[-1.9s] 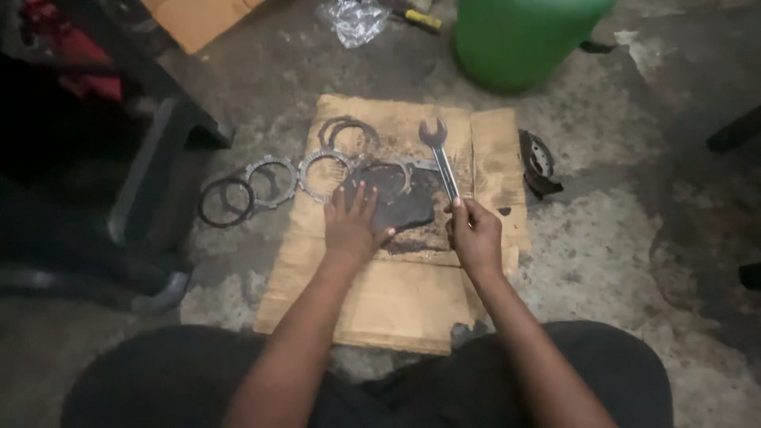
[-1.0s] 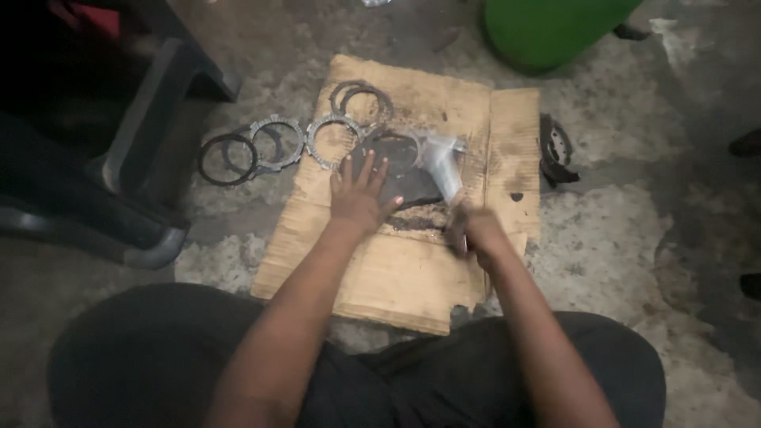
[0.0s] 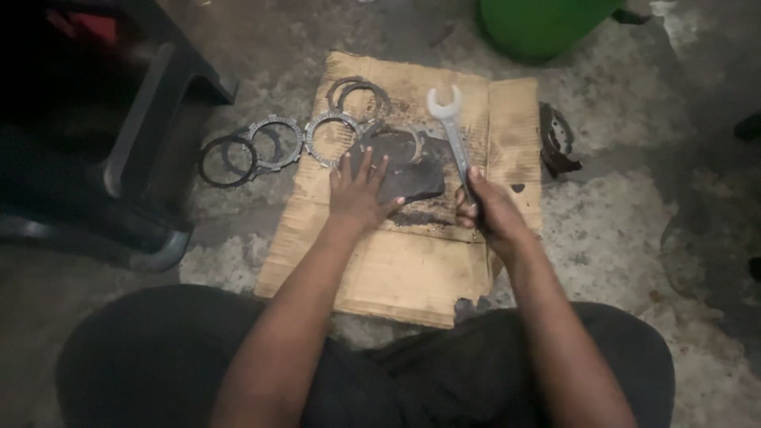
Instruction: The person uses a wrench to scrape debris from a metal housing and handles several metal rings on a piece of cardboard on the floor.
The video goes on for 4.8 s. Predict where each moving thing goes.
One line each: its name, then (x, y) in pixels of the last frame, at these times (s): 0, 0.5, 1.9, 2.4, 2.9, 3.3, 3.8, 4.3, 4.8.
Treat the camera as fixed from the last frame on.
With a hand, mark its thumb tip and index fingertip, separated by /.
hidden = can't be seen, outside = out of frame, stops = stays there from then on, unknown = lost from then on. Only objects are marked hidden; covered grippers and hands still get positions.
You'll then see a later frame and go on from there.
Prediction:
silver open-end wrench: (458, 150) (447, 172) (430, 186) (421, 161) (440, 168) (439, 179) (434, 173) (437, 161) (418, 182)
left hand: (402, 202)/(385, 156) (402, 203)/(383, 157) (401, 192)/(380, 150) (400, 195)/(378, 153) (398, 193)/(379, 150) (386, 181)/(374, 160) (383, 172)/(366, 150) (387, 176)/(372, 164) (370, 169)/(372, 162)
right hand: (469, 172)/(461, 202) (461, 185)/(464, 213) (435, 198)/(449, 227) (432, 197)/(445, 219) (444, 190)/(462, 221) (450, 207)/(457, 212) (448, 202)/(444, 175) (456, 186)/(446, 162) (450, 207)/(434, 187)

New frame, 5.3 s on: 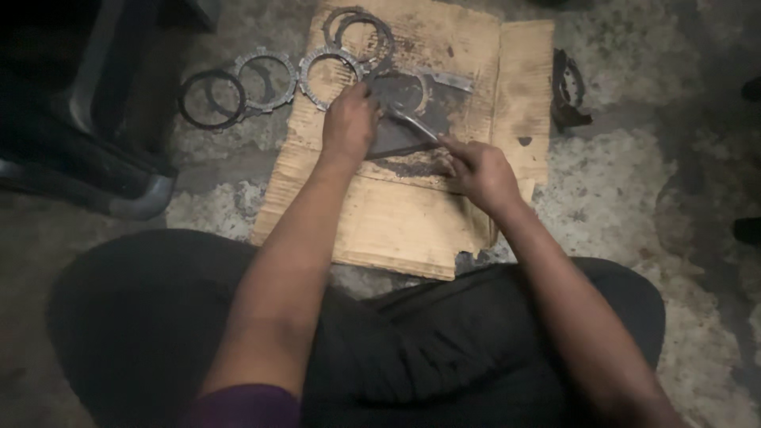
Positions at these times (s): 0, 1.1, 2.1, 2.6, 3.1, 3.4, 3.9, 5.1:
silver open-end wrench: (424, 131) (427, 124) (419, 130) (428, 122) (425, 122) (419, 122) (421, 121) (425, 110)
left hand: (376, 112)/(371, 111) (372, 135)/(380, 103) (372, 125)/(375, 99) (378, 130)/(374, 99) (380, 133)/(377, 101) (383, 130)/(375, 117) (379, 131)/(378, 98) (386, 124)/(386, 92)
right hand: (455, 160)/(443, 135) (451, 163)/(439, 134) (439, 171)/(432, 140) (447, 170)/(435, 137) (446, 157)/(436, 124) (441, 165)/(432, 133) (445, 171)/(436, 138) (449, 154)/(438, 119)

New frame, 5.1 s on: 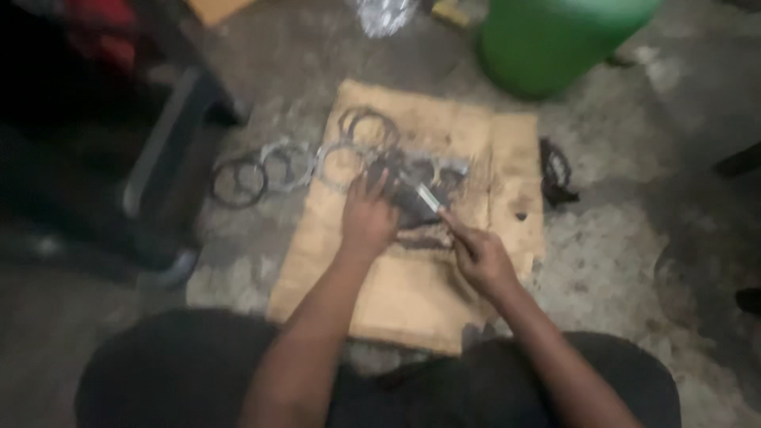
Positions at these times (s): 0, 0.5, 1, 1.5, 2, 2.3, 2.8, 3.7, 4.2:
silver open-end wrench: (430, 200) (455, 200) (451, 203) (450, 204) (444, 202) (446, 204) (450, 202) (432, 212) (420, 218)
worn brownish clutch plate ring: (410, 177) (399, 189) (404, 191) (400, 177) (395, 177) (398, 177) (401, 176) (398, 179) (401, 184)
left hand: (396, 209)/(396, 183) (393, 205)/(382, 187) (382, 199)/(384, 170) (386, 200)/(382, 192) (396, 196)/(374, 169) (396, 198)/(373, 177) (385, 192)/(373, 166) (393, 200)/(374, 168) (393, 202)/(375, 168)
right hand: (454, 238)/(443, 207) (464, 226)/(465, 202) (458, 228)/(458, 203) (459, 231)/(458, 207) (456, 231)/(455, 208) (454, 231)/(452, 206) (456, 228)/(456, 205) (444, 241)/(443, 214) (436, 248)/(431, 219)

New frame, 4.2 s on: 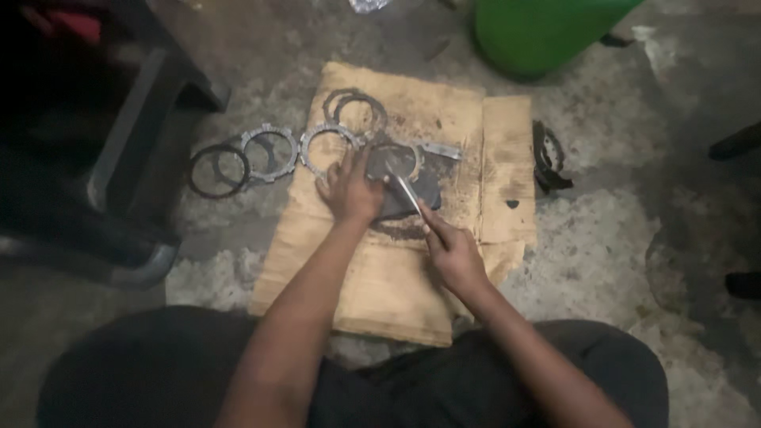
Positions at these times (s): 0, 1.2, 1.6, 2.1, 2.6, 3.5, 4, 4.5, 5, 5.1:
silver open-end wrench: (413, 200) (420, 205) (428, 190) (435, 193) (466, 196) (415, 189) (417, 200) (397, 211) (636, 184) (602, 178)
worn brownish clutch plate ring: (394, 164) (393, 164) (391, 162) (395, 158) (397, 158) (384, 146) (405, 127) (482, 185) (485, 207) (482, 210)
left hand: (385, 183)/(366, 147) (382, 184)/(369, 147) (385, 182)/(371, 145) (386, 179)/(371, 144) (400, 146)/(391, 124) (390, 165)/(387, 151) (398, 166)/(392, 153) (537, 306)/(555, 309) (484, 236)/(491, 220) (479, 244)/(488, 230)
right hand: (429, 231)/(424, 201) (433, 238)/(428, 211) (437, 221)/(434, 196) (443, 222)/(439, 212) (461, 222)/(454, 223) (421, 226)/(426, 196) (426, 228)/(428, 200) (418, 250)/(412, 216) (620, 196)/(615, 188) (595, 196)/(592, 187)

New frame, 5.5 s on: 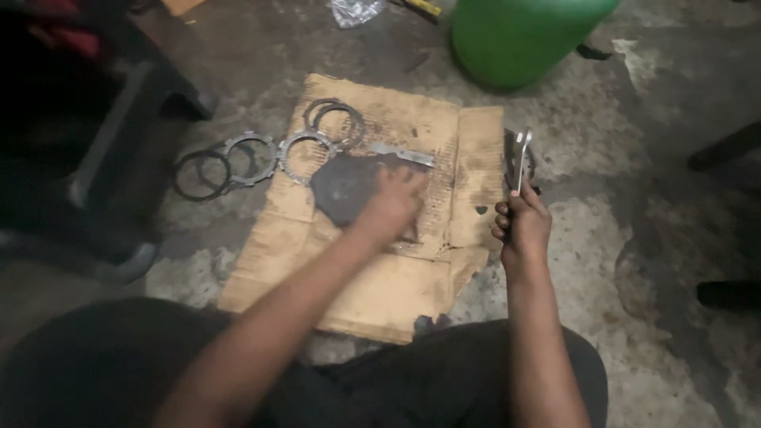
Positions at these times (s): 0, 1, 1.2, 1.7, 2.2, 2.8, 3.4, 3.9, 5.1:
silver open-end wrench: (520, 174) (443, 172) (444, 176) (446, 181) (443, 183) (393, 188) (402, 174) (379, 168) (371, 160)
worn brownish clutch plate ring: (402, 185) (381, 180) (378, 179) (377, 180) (374, 177) (360, 179) (366, 180) (367, 177) (370, 175)
left hand: (411, 215)/(413, 209) (371, 196)/(358, 167) (363, 192)/(356, 170) (346, 188)/(355, 169) (361, 188)/(367, 158) (358, 192)/(343, 163) (378, 193)/(347, 168) (383, 200)/(346, 159) (380, 198)/(345, 157)
right hand: (511, 195)/(517, 174) (446, 195)/(446, 172) (446, 197)/(447, 175) (447, 198)/(448, 178) (445, 200)/(447, 182) (405, 208)/(401, 178) (409, 193)/(409, 172) (392, 193)/(385, 167) (385, 203)/(377, 172)

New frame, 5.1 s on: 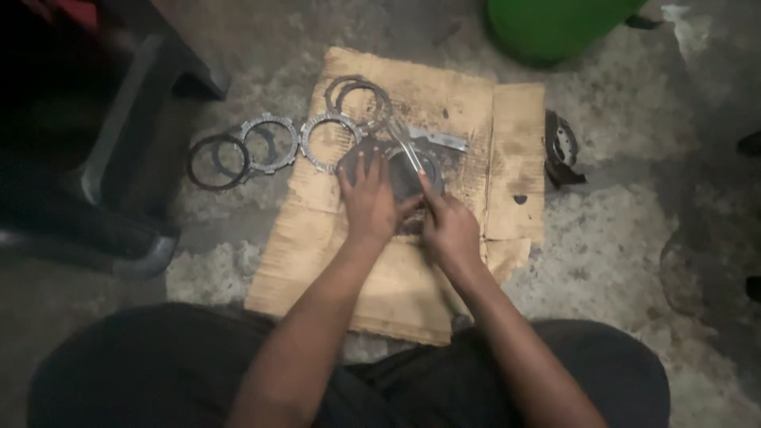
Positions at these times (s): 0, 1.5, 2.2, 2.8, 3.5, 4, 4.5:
silver open-end wrench: (415, 162) (423, 142) (526, 139) (501, 146) (459, 175) (462, 180) (465, 187)
worn brownish clutch plate ring: (409, 175) (408, 175) (413, 183) (396, 165) (396, 167) (394, 167) (397, 174)
left hand: (421, 201)/(381, 156) (422, 202)/(380, 158) (397, 190)/(397, 145) (396, 185)/(386, 144) (390, 182)/(375, 148) (387, 183)/(381, 149) (390, 185)/(381, 152)
right hand: (431, 211)/(421, 176) (435, 206)/(431, 165) (517, 173)/(530, 146) (500, 180)/(494, 169) (463, 211)/(466, 185) (472, 208)/(466, 184) (485, 205)/(481, 207)

